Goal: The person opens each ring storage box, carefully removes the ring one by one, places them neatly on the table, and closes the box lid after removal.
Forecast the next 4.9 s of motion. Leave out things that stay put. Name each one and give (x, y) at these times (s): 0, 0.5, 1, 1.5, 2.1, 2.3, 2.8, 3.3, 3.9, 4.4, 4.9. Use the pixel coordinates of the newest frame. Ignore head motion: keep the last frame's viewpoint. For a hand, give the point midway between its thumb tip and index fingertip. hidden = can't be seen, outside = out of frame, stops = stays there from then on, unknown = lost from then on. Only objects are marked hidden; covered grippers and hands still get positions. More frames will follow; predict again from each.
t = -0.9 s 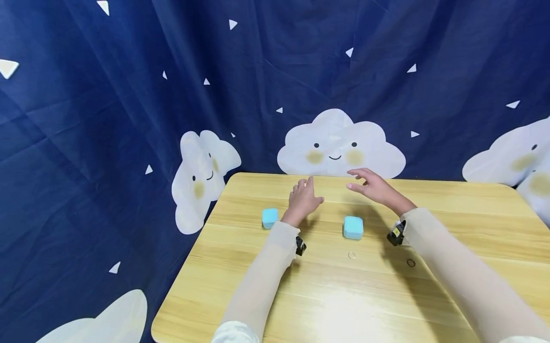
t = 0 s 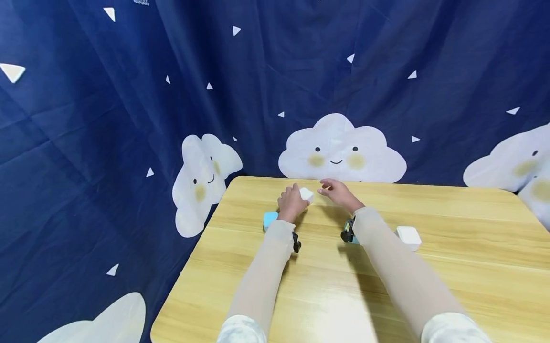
white ring box: (306, 195) (305, 195) (306, 198) (307, 201) (308, 207) (307, 209) (307, 215) (309, 222) stops
left hand: (302, 194) (301, 200) (303, 200) (304, 204) (304, 211) (304, 213) (304, 219) (305, 227) stops
right hand: (319, 186) (312, 193) (312, 198) (308, 197) (308, 205) (308, 206) (308, 211) (311, 218) (312, 223) stops

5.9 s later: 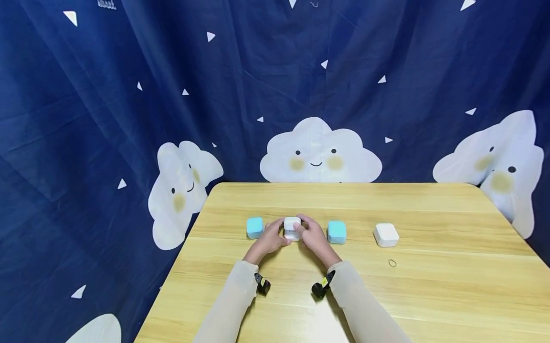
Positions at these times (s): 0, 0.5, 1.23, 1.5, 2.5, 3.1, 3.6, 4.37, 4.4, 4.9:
thin silver ring: hidden (292, 230) (292, 230) (292, 230) (292, 229) (292, 229) (292, 229) (294, 228) (294, 229) (290, 243)
right hand: (294, 219) (294, 217) (294, 214) (298, 211) (292, 232) (292, 232) (292, 230) (293, 230) (293, 230) (290, 243)

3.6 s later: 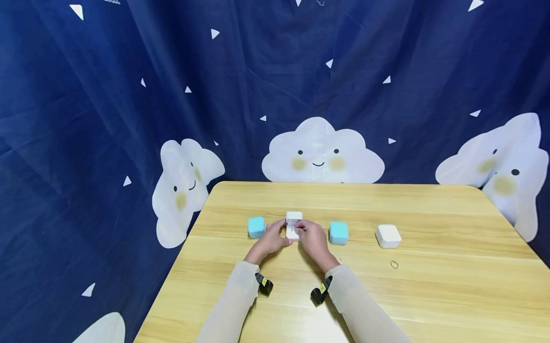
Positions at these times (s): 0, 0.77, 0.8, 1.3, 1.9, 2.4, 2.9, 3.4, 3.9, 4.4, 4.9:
thin silver ring: (294, 229) (296, 228) (296, 228) (291, 243) (290, 257) stops
right hand: (294, 230) (295, 230) (295, 230) (292, 243) (290, 257) (290, 260) (289, 260) (291, 246) (296, 217) (296, 211) (293, 214)

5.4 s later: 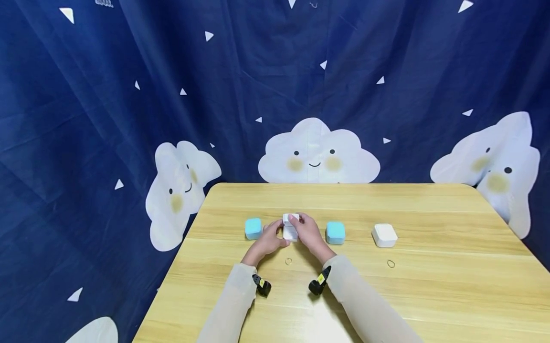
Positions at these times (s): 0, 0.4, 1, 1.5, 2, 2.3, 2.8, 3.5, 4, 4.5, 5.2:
left hand: (286, 231) (286, 232) (286, 232) (287, 233) (287, 233) (287, 234) (285, 231) (252, 219) (244, 226) (248, 229) (250, 231)
right hand: (291, 216) (291, 218) (291, 222) (291, 226) (290, 229) (290, 230) (288, 227) (271, 215) (257, 225) (255, 229) (256, 231)

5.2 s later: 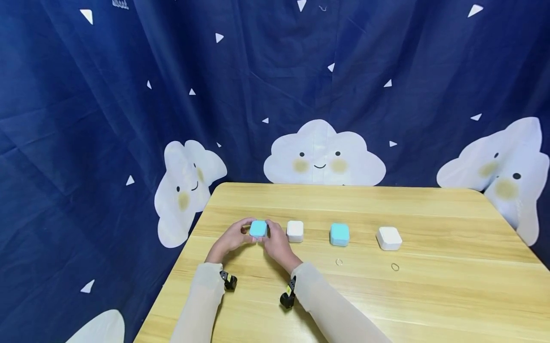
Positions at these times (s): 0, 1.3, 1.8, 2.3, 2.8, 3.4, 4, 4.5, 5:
right hand: (261, 230) (259, 228) (260, 226) (260, 223) (261, 220) (262, 217) (261, 215) (262, 211) (256, 228)

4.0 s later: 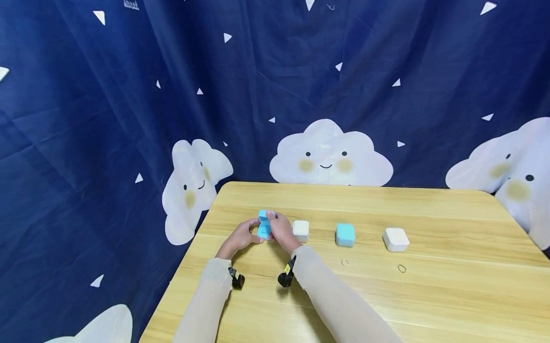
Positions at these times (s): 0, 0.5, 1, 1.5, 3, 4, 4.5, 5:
thin metal ring: (265, 230) (265, 230) (265, 230) (265, 230) (266, 230) (261, 232) (261, 244) (261, 251)
right hand: (267, 214) (268, 210) (262, 227) (263, 232) (264, 232) (259, 232) (258, 245) (258, 251)

